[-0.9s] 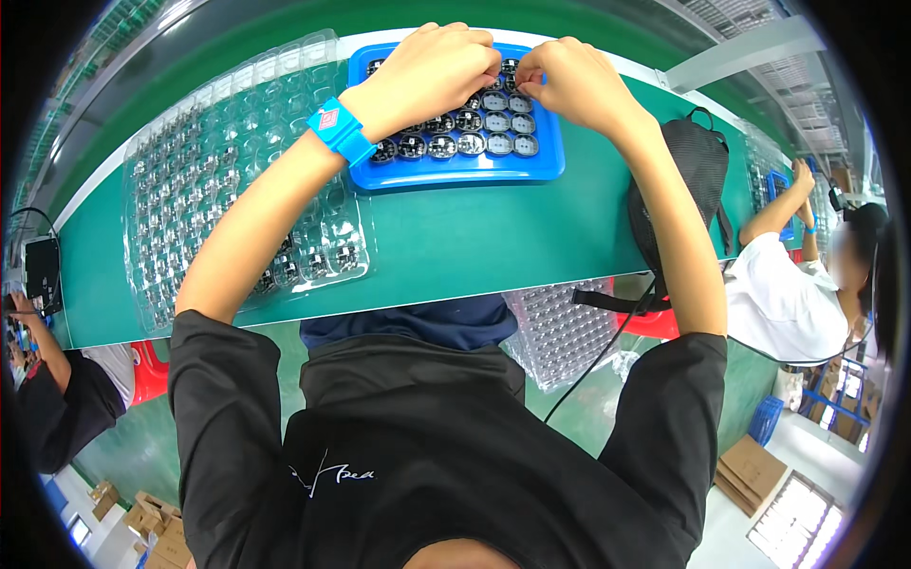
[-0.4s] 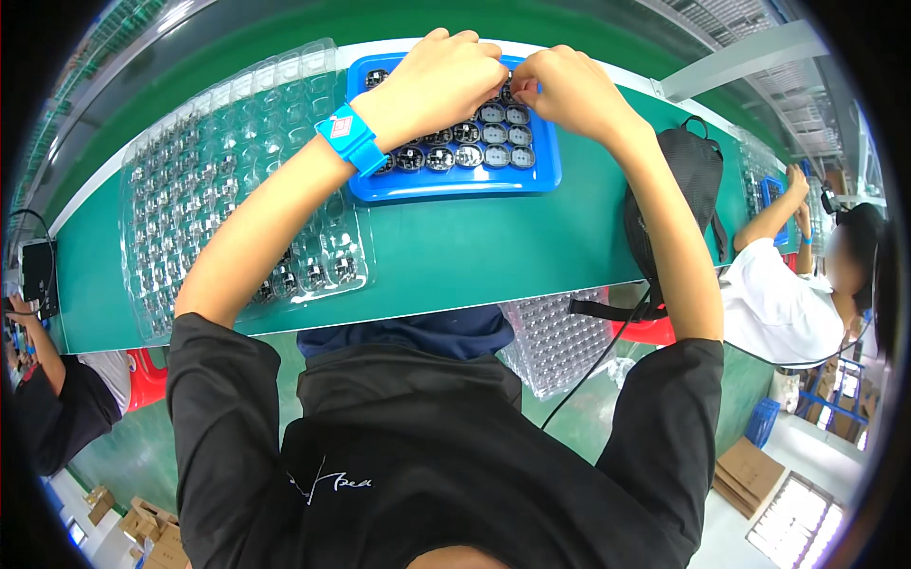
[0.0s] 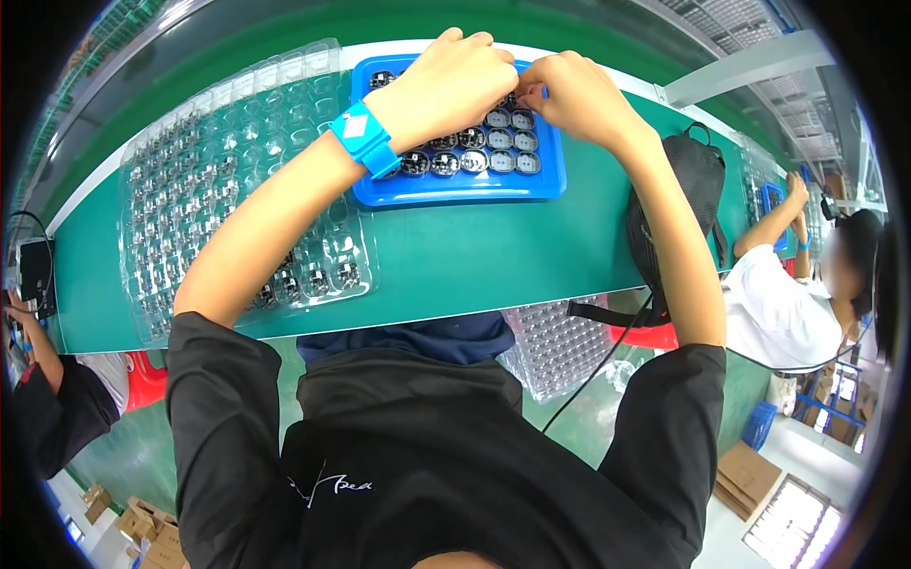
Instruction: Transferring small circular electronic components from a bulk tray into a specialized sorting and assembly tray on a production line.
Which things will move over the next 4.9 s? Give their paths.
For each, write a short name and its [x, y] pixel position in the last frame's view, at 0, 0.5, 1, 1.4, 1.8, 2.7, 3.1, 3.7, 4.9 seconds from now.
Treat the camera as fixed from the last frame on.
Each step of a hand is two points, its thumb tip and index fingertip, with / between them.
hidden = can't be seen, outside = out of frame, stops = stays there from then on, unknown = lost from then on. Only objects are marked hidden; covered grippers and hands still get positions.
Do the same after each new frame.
small round black electronic component: [518, 98] [516, 95] [514, 92] [512, 90] [496, 160] [524, 104] [516, 97] [519, 102] [335, 392]
left hand: [497, 93]/[484, 88] [500, 89]/[500, 88] [509, 89]/[505, 86] [494, 84]/[488, 78] [453, 188]/[467, 167] [501, 102]/[505, 77] [500, 99]/[502, 77] [435, 91]/[433, 74] [367, 415]/[347, 363]
right hand: [529, 98]/[524, 94] [520, 101]/[519, 92] [526, 105]/[524, 95] [526, 109]/[528, 68] [493, 194]/[487, 136] [545, 102]/[543, 88] [530, 103]/[531, 95] [528, 103]/[533, 97] [356, 416]/[367, 402]

